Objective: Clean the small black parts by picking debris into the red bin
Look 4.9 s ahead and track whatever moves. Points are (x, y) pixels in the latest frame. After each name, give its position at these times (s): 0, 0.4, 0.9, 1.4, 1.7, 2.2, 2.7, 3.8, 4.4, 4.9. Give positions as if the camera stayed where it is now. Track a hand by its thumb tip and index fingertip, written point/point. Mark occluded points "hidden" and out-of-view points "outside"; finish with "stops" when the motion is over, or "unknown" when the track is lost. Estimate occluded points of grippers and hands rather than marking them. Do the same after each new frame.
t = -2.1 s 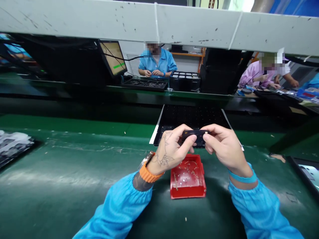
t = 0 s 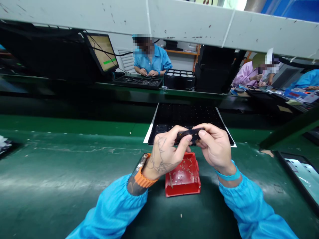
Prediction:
small black plastic part: (189, 135) (190, 136) (170, 131) (180, 135) (187, 137) (188, 137) (186, 136) (183, 137) (185, 139) (184, 133)
left hand: (190, 136)/(189, 138) (191, 137)/(191, 138) (171, 127)/(168, 131) (177, 128)/(176, 134) (185, 132)/(185, 137) (184, 131)/(182, 139) (184, 132)/(177, 140) (185, 139)/(181, 145) (186, 142)/(183, 147) (185, 139)/(184, 141)
right hand: (197, 131)/(192, 130) (197, 134)/(193, 132) (182, 152)/(179, 145) (187, 150)/(193, 154) (193, 132)/(193, 133) (192, 133)/(192, 135) (193, 136)/(191, 134) (195, 140)/(191, 143) (194, 143)/(195, 149) (195, 138)/(195, 143)

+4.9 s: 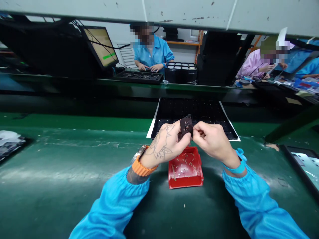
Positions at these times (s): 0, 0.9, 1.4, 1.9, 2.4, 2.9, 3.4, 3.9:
small black plastic part: (186, 127) (188, 129) (192, 132) (187, 128) (193, 131) (195, 134) (189, 132) (192, 133)
left hand: (186, 133)/(186, 135) (187, 136)/(189, 132) (189, 139)/(190, 138) (186, 134)/(189, 127) (189, 138)/(191, 137) (191, 141)/(193, 140) (188, 140)/(190, 136) (188, 140)/(194, 133)
right hand: (197, 132)/(197, 137) (196, 135)/(198, 140) (196, 140)/(199, 143) (197, 134)/(193, 138) (198, 138)/(200, 145) (199, 144)/(202, 146) (199, 142)/(203, 146) (198, 130)/(195, 128)

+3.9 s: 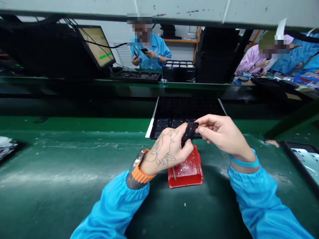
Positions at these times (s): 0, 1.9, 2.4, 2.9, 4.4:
small black plastic part: (191, 131) hidden hidden (196, 138) (194, 136)

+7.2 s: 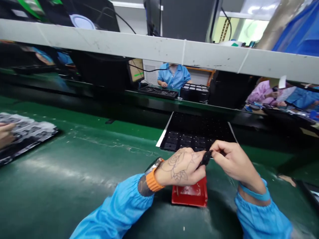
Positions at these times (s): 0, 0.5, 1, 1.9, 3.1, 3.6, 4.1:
small black plastic part: (206, 158) (200, 150) (206, 145) (217, 182) (223, 189) (224, 195) (225, 195)
left hand: (200, 164)/(202, 162) (199, 155)/(194, 161) (174, 149)/(171, 148) (157, 153)/(158, 155) (164, 160)/(165, 163) unknown
right hand: (214, 153)/(214, 159) (208, 148)/(204, 147) (210, 142)/(207, 146) (220, 178)/(215, 176) (221, 198)/(218, 181) (226, 204)/(217, 186) (224, 200)/(217, 187)

